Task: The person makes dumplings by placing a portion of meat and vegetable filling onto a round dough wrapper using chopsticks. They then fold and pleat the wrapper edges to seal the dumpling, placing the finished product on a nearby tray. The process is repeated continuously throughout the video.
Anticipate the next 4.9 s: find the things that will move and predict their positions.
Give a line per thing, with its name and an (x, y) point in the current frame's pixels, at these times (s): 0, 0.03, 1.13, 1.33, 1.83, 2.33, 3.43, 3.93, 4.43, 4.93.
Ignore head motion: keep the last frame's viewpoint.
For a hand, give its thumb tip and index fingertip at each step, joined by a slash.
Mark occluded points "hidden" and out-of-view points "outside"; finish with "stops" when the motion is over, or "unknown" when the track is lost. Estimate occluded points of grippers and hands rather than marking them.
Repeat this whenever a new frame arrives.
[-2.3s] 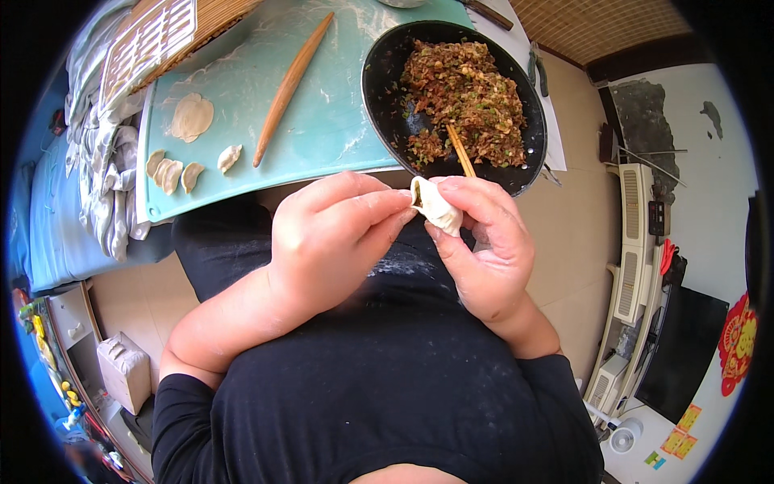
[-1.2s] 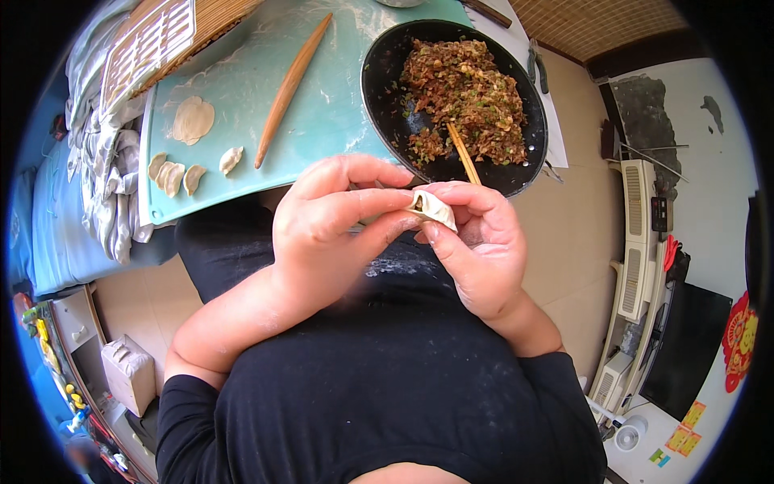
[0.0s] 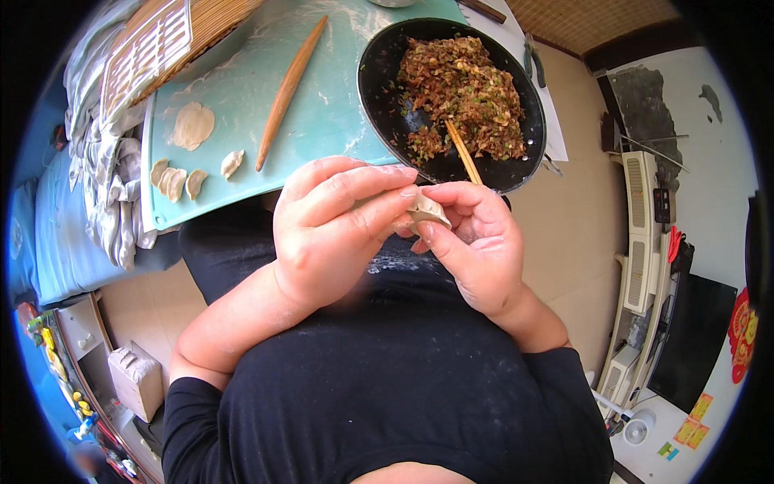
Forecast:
pleated white dumpling: (429, 212) (430, 212) (421, 217) (417, 219) (405, 221) (402, 208) (387, 210) (228, 118) (221, 126) (221, 126)
pair of wooden chopsticks: (467, 162) (467, 162) (467, 162) (467, 162) (467, 162) (467, 162) (467, 162) (467, 162) (467, 162) (450, 175)
left hand: (397, 213)/(406, 193) (398, 214)/(409, 193) (413, 223)/(427, 193) (407, 224)/(427, 197) (395, 210)/(418, 198) (393, 209)/(405, 177) (402, 238)/(406, 183) (235, 125)/(227, 111) (196, 121)/(192, 119) (199, 125)/(190, 127)
right hand: (421, 231)/(425, 189) (421, 230)/(424, 190) (439, 201)/(459, 208) (430, 203)/(451, 211) (414, 187)/(434, 202) (417, 193)/(432, 208) (421, 229)/(436, 233) (493, 211)/(495, 213) (524, 206)/(519, 184) (485, 210)/(482, 189)

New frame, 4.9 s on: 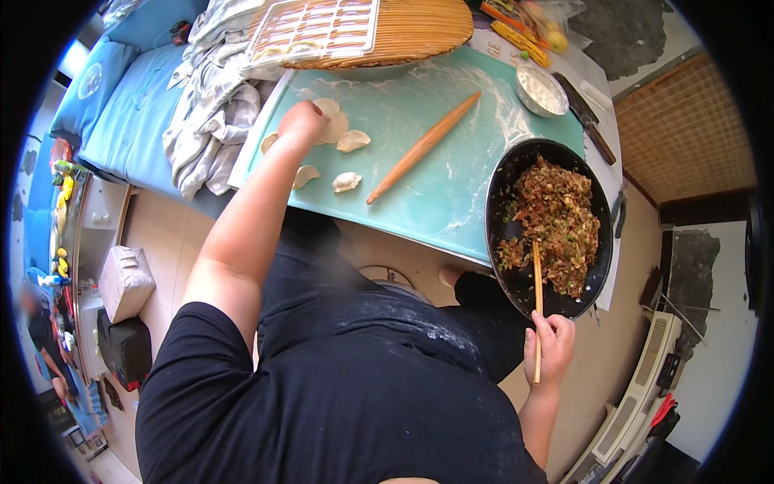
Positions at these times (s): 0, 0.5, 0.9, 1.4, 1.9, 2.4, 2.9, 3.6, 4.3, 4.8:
round dough dumpling wrapper: (324, 115) (319, 104) (334, 116) (432, 217) (461, 261) (464, 261) (471, 264) (471, 223) (524, 228) (528, 240)
pair of wooden chopsticks: (538, 310) (596, 294) (618, 302) (609, 296) (604, 288) (599, 296) (606, 294) (599, 286) (654, 319) (635, 320)
left hand: (327, 121)/(316, 117) (320, 115)/(317, 110) (312, 115)/(325, 107) (412, 206)/(432, 196) (453, 252)/(460, 249) (459, 253)/(464, 251) (465, 258)/(473, 254) (461, 214)/(471, 205) (501, 195)/(529, 207) (506, 204)/(535, 220)
right hand: (530, 330)/(538, 314) (567, 284)/(568, 278) (607, 307)/(595, 298) (585, 300)/(575, 293) (561, 295)/(558, 289) (584, 301)/(568, 292) (579, 308)/(563, 297) (598, 290)/(581, 281) (562, 352)/(564, 332) (623, 360)/(608, 335)

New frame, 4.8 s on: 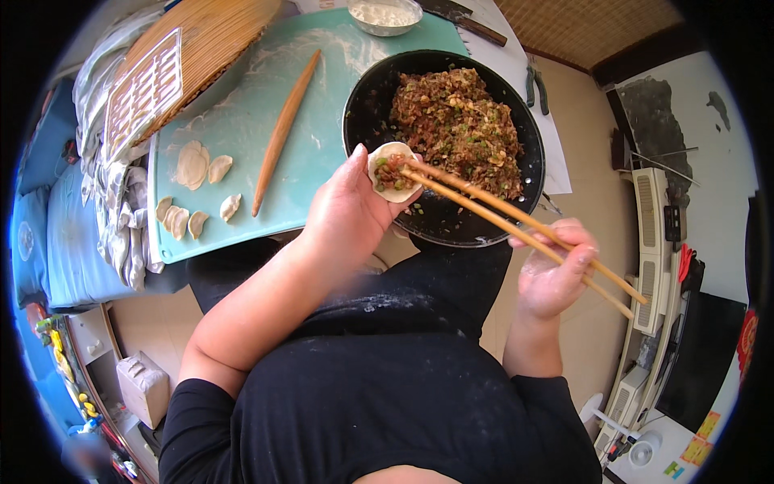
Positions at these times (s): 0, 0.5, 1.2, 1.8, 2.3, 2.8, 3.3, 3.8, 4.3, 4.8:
round dough dumpling wrapper: (394, 172) (407, 186) (411, 197) (411, 203) (411, 207) (410, 209) (406, 211) (410, 227) (406, 225) (348, 236)
pair of wooden chopsticks: (522, 227) (532, 228) (526, 228) (517, 217) (524, 227) (518, 217) (517, 220) (521, 220) (508, 207) (518, 217)
left hand: (360, 147)/(406, 144) (369, 149)/(421, 157) (376, 158)/(427, 168) (378, 163)/(425, 175) (378, 169)/(428, 181) (376, 171)/(426, 183) (374, 172)/(423, 184) (381, 179)/(433, 205) (373, 178)/(424, 198) (319, 207)/(363, 213)
right hand: (592, 256)/(559, 232) (607, 241)/(574, 228) (587, 232)/(559, 225) (587, 218)/(564, 220) (601, 224)/(570, 220) (586, 209)/(557, 210) (589, 205)/(558, 207) (586, 193)/(556, 201) (578, 189)/(553, 195) (530, 202)/(510, 199)

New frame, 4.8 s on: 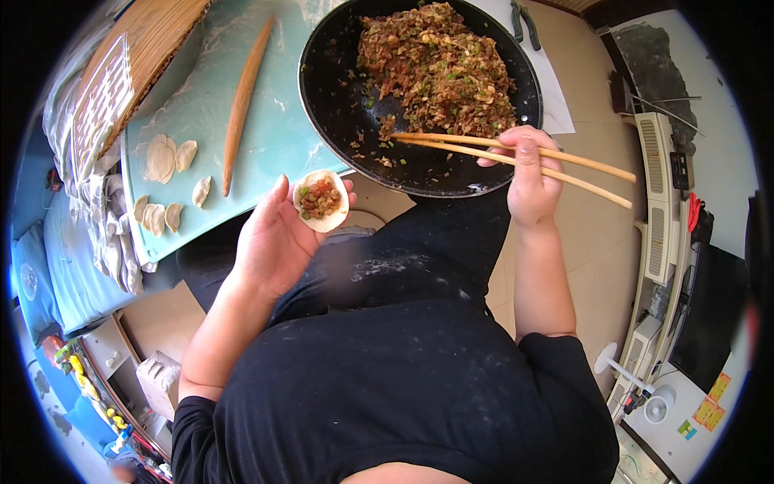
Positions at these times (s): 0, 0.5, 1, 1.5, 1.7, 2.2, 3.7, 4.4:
round dough dumpling wrapper: (321, 201) (342, 200) (352, 200) (369, 204) (368, 204) (338, 195) (306, 188) (308, 188)
pair of wooden chopsticks: (516, 160) (493, 159) (493, 165) (504, 202) (501, 225) (445, 263) (442, 175) (434, 232)
left hand: (283, 175)/(335, 173) (309, 173)/(354, 173) (319, 172)/(362, 173) (333, 174)/(377, 174) (333, 175)/(379, 174) (288, 169)/(349, 161) (249, 171)/(312, 156) (276, 173)/(320, 156)
right hand: (528, 141)/(505, 139) (497, 142)/(474, 143) (516, 152)/(490, 150) (551, 195)/(519, 189) (565, 228)/(531, 217) (568, 294)/(525, 250) (598, 167)/(551, 152) (479, 200)/(459, 180)

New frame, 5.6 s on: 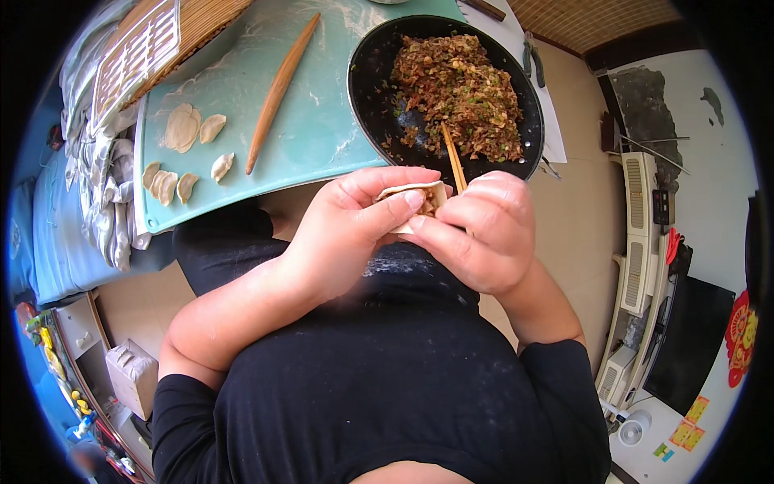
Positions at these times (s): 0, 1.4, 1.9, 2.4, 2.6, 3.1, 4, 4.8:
round dough dumpling wrapper: (411, 203) (391, 223) (404, 205) (405, 213) (404, 214) (394, 199) (401, 203) (400, 214)
left hand: (413, 194)/(433, 175) (420, 250)/(427, 180) (413, 238)/(417, 173) (415, 253)/(424, 183) (414, 252)/(424, 187) (407, 220)/(406, 166) (419, 231)/(415, 172) (425, 241)/(419, 185)
right hand: (425, 233)/(424, 220) (421, 224)/(419, 214) (469, 216)/(459, 190) (440, 235)/(443, 202) (440, 223)/(443, 203) (423, 216)/(434, 197) (429, 210)/(435, 186) (425, 220)/(422, 188)

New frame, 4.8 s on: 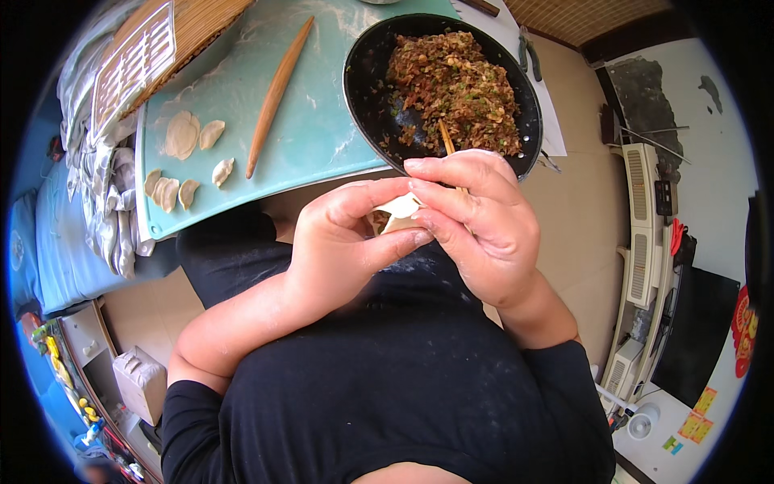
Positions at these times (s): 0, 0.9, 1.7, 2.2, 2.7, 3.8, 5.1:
round dough dumpling wrapper: (398, 212) (407, 219) (442, 190) (441, 185) (447, 188) (447, 194) (439, 196)
left hand: (423, 237)/(416, 182) (426, 246)/(424, 190) (401, 172)/(404, 177) (410, 178)/(402, 181) (407, 199)/(413, 174) (418, 199)/(418, 171) (420, 206)/(427, 186)
right hand: (423, 216)/(418, 184) (428, 216)/(434, 197) (434, 212)/(441, 171) (437, 205)/(447, 171) (433, 207)/(453, 170) (435, 212)/(454, 174) (441, 211)/(451, 192)

